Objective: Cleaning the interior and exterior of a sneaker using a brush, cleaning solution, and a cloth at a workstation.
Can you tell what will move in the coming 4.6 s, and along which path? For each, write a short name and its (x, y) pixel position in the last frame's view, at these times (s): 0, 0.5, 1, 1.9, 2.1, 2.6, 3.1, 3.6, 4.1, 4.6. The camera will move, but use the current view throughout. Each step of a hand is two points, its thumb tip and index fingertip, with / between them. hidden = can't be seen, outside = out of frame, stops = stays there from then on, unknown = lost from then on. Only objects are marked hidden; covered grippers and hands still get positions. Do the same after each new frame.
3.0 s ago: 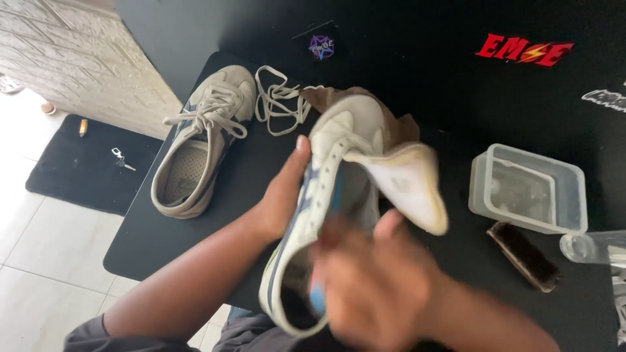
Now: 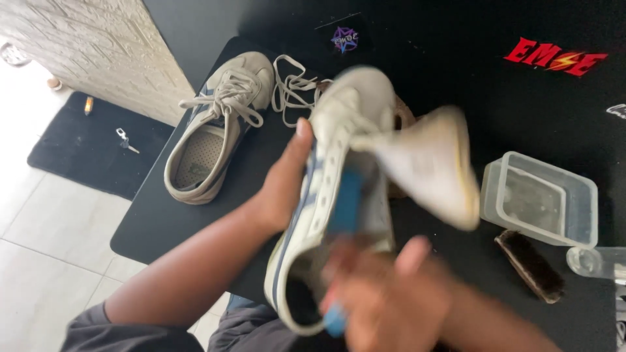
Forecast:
unlaced white sneaker with blue stripes: (337, 196) (338, 198) (338, 201) (338, 202) (330, 201) (333, 191) (327, 184) (337, 202) (340, 207) (337, 188)
red and blue scrub brush: (340, 244) (328, 262) (348, 227) (335, 259) (355, 206) (357, 213) (352, 206) (359, 196) (348, 218) (332, 242)
left hand: (306, 124)/(340, 158) (316, 130)/(346, 157) (315, 133)/(343, 183) (317, 134)/(348, 164) (316, 136)/(345, 159) (306, 122)/(336, 151) (297, 115)/(327, 130) (314, 131)/(335, 161) (315, 134)/(342, 159) (314, 129)/(334, 158)
right hand: (361, 324)/(346, 277) (348, 293)/(329, 274) (333, 296)/(336, 286) (333, 294)/(340, 277) (330, 266)/(344, 261) (336, 271)/(343, 260) (345, 262)/(346, 249) (356, 256)/(363, 258) (343, 265)/(348, 272) (339, 302)/(344, 292)

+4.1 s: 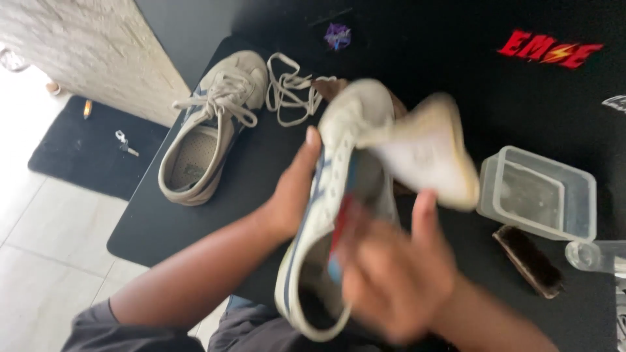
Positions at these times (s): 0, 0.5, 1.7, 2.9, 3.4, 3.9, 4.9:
unlaced white sneaker with blue stripes: (338, 203) (335, 185) (338, 201) (337, 197) (334, 200) (334, 185) (341, 197)
red and blue scrub brush: (345, 215) (328, 239) (364, 186) (361, 193) (364, 186) (337, 235) (347, 232)
left hand: (312, 130)/(340, 155) (311, 125)/(331, 154) (314, 129)/(343, 158) (312, 128)/(337, 169) (309, 129)/(343, 141) (304, 118)/(337, 137) (314, 129)/(346, 158)
right hand: (340, 263)/(345, 271) (336, 301)/(342, 290) (347, 262)/(353, 253) (344, 251)/(353, 257) (351, 251)/(351, 236) (337, 297)/(341, 284) (347, 286)/(347, 274)

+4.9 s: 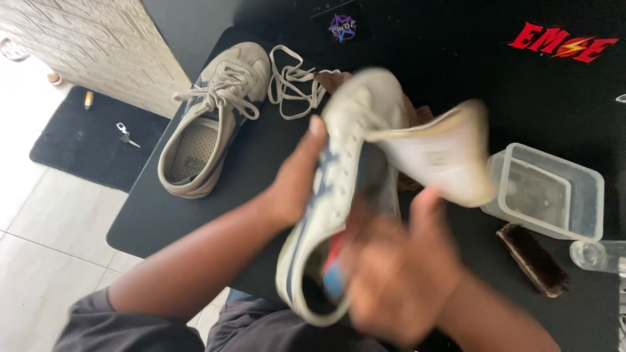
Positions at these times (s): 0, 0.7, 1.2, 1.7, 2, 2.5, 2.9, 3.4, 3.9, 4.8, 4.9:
unlaced white sneaker with blue stripes: (342, 193) (329, 176) (321, 163) (339, 186) (340, 174) (330, 164) (331, 161) (330, 160) (333, 160) (324, 143) (324, 143)
red and blue scrub brush: (347, 227) (335, 216) (322, 238) (363, 185) (519, 231) (458, 226) (445, 221) (446, 223) (452, 226) stops
brown cloth: (416, 117) (416, 117) (416, 117) (416, 117) (416, 117) (416, 117) (416, 117) (416, 117) (404, 144) (505, 247) (455, 278)
left hand: (316, 123)/(348, 153) (302, 112)/(328, 134) (296, 105)/(332, 108) (317, 118)/(343, 141) (305, 108)/(336, 121) (276, 108)/(321, 102) (275, 98)/(316, 111) (274, 99)/(315, 110) (274, 110)/(323, 108) (256, 100)/(304, 85) (256, 104)/(304, 83)
right hand: (347, 281)/(347, 270) (335, 279)/(347, 285) (381, 239)/(368, 252) (359, 230)/(365, 229) outside/(608, 221) (467, 186)/(464, 168) (446, 183)/(443, 167) (442, 191)/(444, 171) (414, 162)/(430, 133) outside (571, 259)/(614, 223)

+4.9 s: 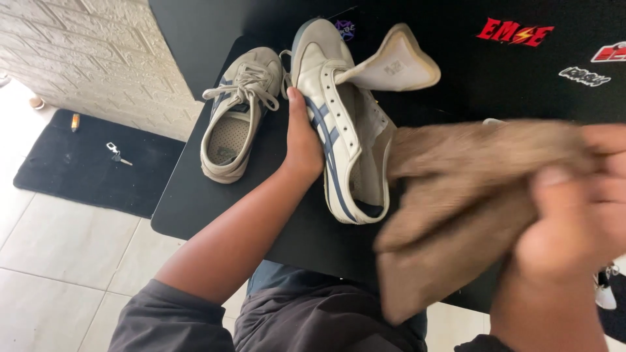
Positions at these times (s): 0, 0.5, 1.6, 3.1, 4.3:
brown cloth: (469, 200) (361, 241) (386, 232) (391, 200) (374, 224)
left hand: (291, 90)/(322, 75) (293, 103)/(335, 82) (319, 91)/(345, 89) (330, 72)/(331, 93) (325, 64)/(330, 86)
right hand: (547, 176)/(572, 145) (370, 189)/(366, 152) (353, 159)/(345, 139) (352, 112)/(346, 121) (363, 157)/(363, 162)

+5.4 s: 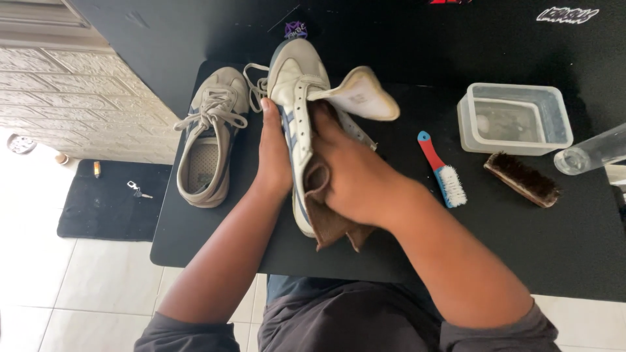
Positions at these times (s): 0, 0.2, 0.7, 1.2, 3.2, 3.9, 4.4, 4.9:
unlaced white sneaker with blue stripes: (305, 134) (309, 134) (298, 126) (299, 124) (312, 149) (319, 146) stops
brown cloth: (333, 217) (346, 213) (325, 224) (323, 227) (444, 67) (383, 108) stops
left hand: (265, 84)/(286, 93) (269, 80)/(294, 94) (255, 81)/(280, 91) (250, 86)/(284, 94) (271, 99)/(307, 94) (263, 98)/(303, 90) (265, 101)/(294, 97) (266, 97)/(300, 104)
right hand: (297, 171)/(288, 126) (288, 139)/(290, 109) (314, 195)/(303, 140) (310, 183)/(306, 140) (472, 24)/(473, 20) (402, 108)/(405, 91) (427, 142)/(439, 127) (419, 164)/(432, 143)

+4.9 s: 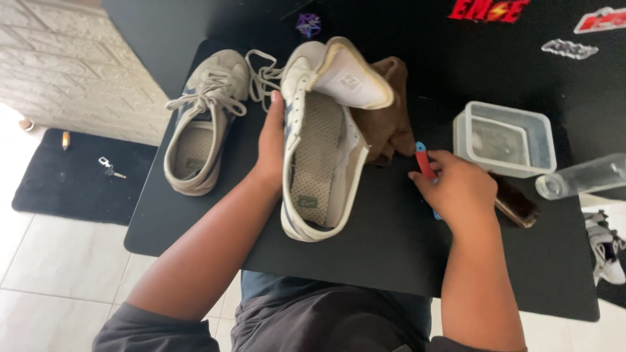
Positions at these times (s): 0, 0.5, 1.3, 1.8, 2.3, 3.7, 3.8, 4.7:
red and blue scrub brush: (427, 171) (427, 181) (407, 199) (416, 188) stops
clear flip-cap bottle: (585, 178) (585, 178) (585, 178) (585, 178) (592, 174) (586, 134) (575, 132) (523, 154)
left hand: (271, 88)/(304, 100) (273, 79)/(311, 95) (272, 79)/(308, 100) (280, 100)/(307, 92) unknown
right hand: (415, 175)/(429, 155) (428, 186)/(424, 163) (413, 202)/(404, 199) outside (576, 182)/outside (572, 149)/outside (571, 144)/outside (540, 162)/(558, 136)

